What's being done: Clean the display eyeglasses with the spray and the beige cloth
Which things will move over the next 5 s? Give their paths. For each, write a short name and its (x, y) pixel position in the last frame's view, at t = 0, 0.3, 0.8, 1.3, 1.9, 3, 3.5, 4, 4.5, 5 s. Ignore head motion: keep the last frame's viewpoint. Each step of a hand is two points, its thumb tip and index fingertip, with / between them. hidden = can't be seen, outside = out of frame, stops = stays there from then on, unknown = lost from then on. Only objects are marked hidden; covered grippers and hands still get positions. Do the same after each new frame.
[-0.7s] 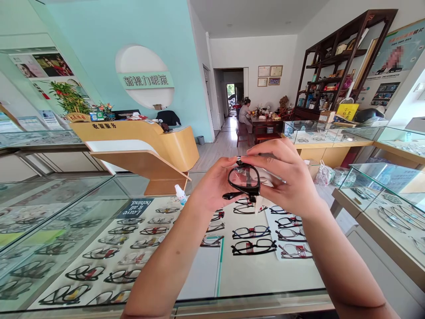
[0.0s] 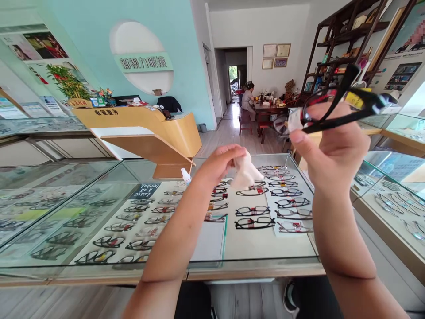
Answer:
thick black-framed eyeglasses: (329, 108) (273, 147) (252, 193) (253, 200) stops
beige cleaning cloth: (246, 171) (224, 176) (216, 182) (225, 187) (234, 191) (229, 187) (237, 193) (241, 183) (242, 180) (244, 181)
thin-framed eyeglasses with red tag: (252, 191) (252, 191) hidden hidden (251, 190) (251, 175) (259, 161) (265, 166) (253, 176) (249, 173)
left hand: (249, 149)/(243, 156) (224, 156)/(219, 164) (220, 168)/(215, 175) (234, 177)/(229, 182) (239, 195)/(236, 194) (235, 181)/(235, 182) (246, 177)/(244, 180) (239, 176)/(240, 172) (253, 183)/(253, 181) (248, 178)/(250, 180)
right hand: (289, 134)/(301, 127) (266, 157)/(270, 154) (254, 199)/(256, 192) (254, 203)/(256, 199) (259, 178)/(265, 185) (268, 164)/(280, 181) (263, 170)/(261, 172) (268, 167)/(266, 177) (254, 176)/(257, 187) (251, 178)/(256, 183)

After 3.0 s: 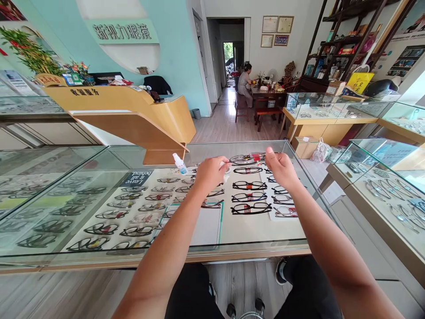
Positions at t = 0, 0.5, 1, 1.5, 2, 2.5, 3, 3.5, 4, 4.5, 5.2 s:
beige cleaning cloth: (224, 172) (233, 178) (236, 168) (238, 165) (240, 165) (231, 153) (225, 156) (239, 164) (240, 159) (242, 155) (198, 150)
thin-framed eyeglasses with red tag: (247, 159) (257, 143) (263, 150) (250, 160) (245, 157) (221, 148) (235, 149) (242, 145) (244, 147) (257, 152) (260, 152)
left hand: (231, 165)/(230, 167) (242, 161)/(239, 164) (234, 160)/(236, 156) (249, 167)/(249, 165) (244, 162)/(246, 164) (218, 148)/(223, 149) (234, 159)/(237, 158) (238, 161)/(238, 163) (241, 162)/(244, 159) (244, 167)/(253, 157) (183, 146)/(186, 140)
right hand: (266, 147)/(277, 165) (261, 153)/(258, 156) (266, 149)/(263, 161) (251, 159)/(254, 171) (248, 162)/(253, 167) (255, 160)/(256, 164) (242, 176)/(233, 162) (258, 158)/(256, 142) (242, 171)/(240, 163) (244, 166)/(247, 163) (252, 160)/(250, 159)

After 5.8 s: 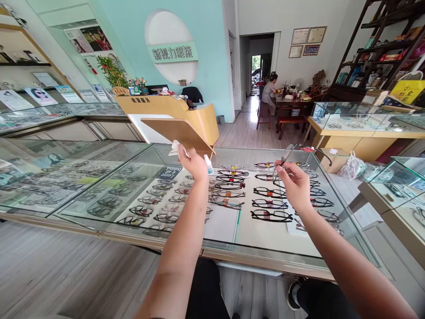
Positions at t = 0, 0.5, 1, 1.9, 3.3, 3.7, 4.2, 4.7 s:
beige cleaning cloth: (177, 149) (196, 172) (195, 174) (255, 166) (220, 160) (191, 163) (191, 176) (184, 173)
thin-framed eyeglasses with red tag: (284, 161) (285, 162) (286, 161) (273, 164) (280, 164) stops
small white spray bottle: (209, 165) (207, 162) (207, 161) (248, 166) (213, 151) (203, 155) (209, 161) (214, 162)
left hand: (193, 148)/(181, 142) (214, 160)/(207, 157) (212, 163)/(209, 159) (243, 152)/(250, 171) (217, 148)/(217, 151) (208, 152)/(204, 158) (215, 159)/(210, 165) (200, 146)/(203, 155)
right hand: (277, 167)/(276, 166) (278, 168)/(276, 166) (279, 166)/(278, 166) (270, 173)/(264, 178) (281, 164)/(270, 168) stops

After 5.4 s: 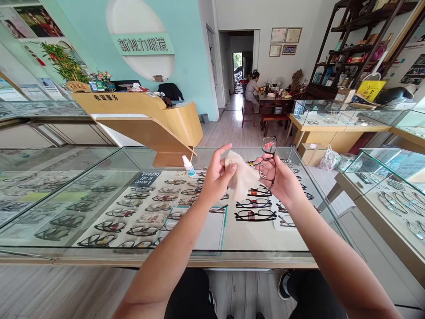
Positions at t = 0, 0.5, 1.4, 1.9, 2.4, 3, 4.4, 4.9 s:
beige cleaning cloth: (242, 175) (244, 175) (247, 182) (252, 182) (250, 186) (252, 185) (255, 184) (248, 188)
thin-framed eyeglasses with red tag: (268, 160) (268, 159) (267, 161) (264, 161) (261, 161) (256, 162) (256, 164) (255, 165)
left hand: (237, 163)/(230, 145) (248, 169)/(239, 151) (247, 167)/(237, 176) (254, 177)/(251, 181) (256, 177)/(245, 170) (261, 184)/(260, 183) (261, 189)/(262, 175) (253, 177)/(253, 172)
right hand: (274, 155)/(263, 158) (272, 159)/(261, 161) (265, 162)/(257, 164) (262, 165)/(255, 164) (261, 166)/(255, 167) (260, 166)/(251, 168) (262, 165)/(254, 168) (257, 171)/(248, 175)

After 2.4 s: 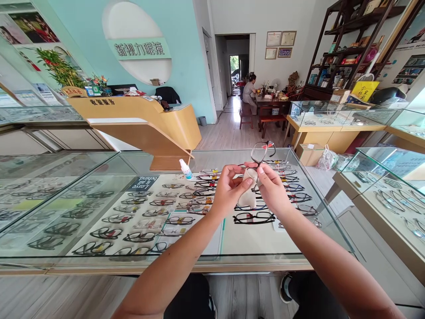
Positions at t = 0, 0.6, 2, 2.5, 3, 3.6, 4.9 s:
beige cleaning cloth: (248, 189) (249, 188) (253, 187) (246, 191) (252, 190) (246, 192) (233, 191)
thin-framed eyeglasses with red tag: (258, 163) (253, 165) (253, 166) (252, 168) (256, 168) (251, 171) (240, 177)
left hand: (253, 179)/(243, 173) (259, 187)/(258, 185) (259, 192)/(259, 177) (250, 180)/(250, 175) (253, 183)/(259, 178) (252, 183)/(251, 178) (233, 166)/(236, 176)
right hand: (258, 168)/(252, 170) (257, 169)/(248, 171) (259, 168)/(251, 171) (254, 174)/(245, 177) (258, 170)/(252, 174) (253, 175)/(245, 181) (244, 184)/(240, 192)

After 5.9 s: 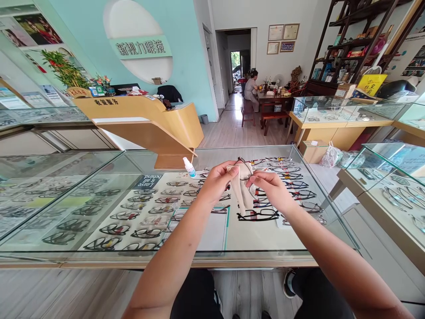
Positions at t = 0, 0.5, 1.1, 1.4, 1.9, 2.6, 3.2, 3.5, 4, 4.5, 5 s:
left hand: (241, 168)/(242, 166) (250, 174)/(253, 171) (251, 177)/(245, 172) (250, 174)/(243, 175) (236, 164)/(232, 180) (244, 172)/(236, 179) (244, 177)/(241, 172) (245, 174)/(238, 176) (239, 169)/(240, 172) (248, 176)/(239, 175) (230, 163)/(230, 180)
right hand: (250, 177)/(247, 188) (251, 175)/(249, 187) (249, 176)/(247, 189) (246, 181)/(244, 193) (245, 182)/(243, 196) (245, 184)/(241, 198) (252, 175)/(248, 191) (247, 182)/(239, 196) (251, 177)/(245, 192) (249, 180)/(242, 195) (247, 183)/(239, 198)

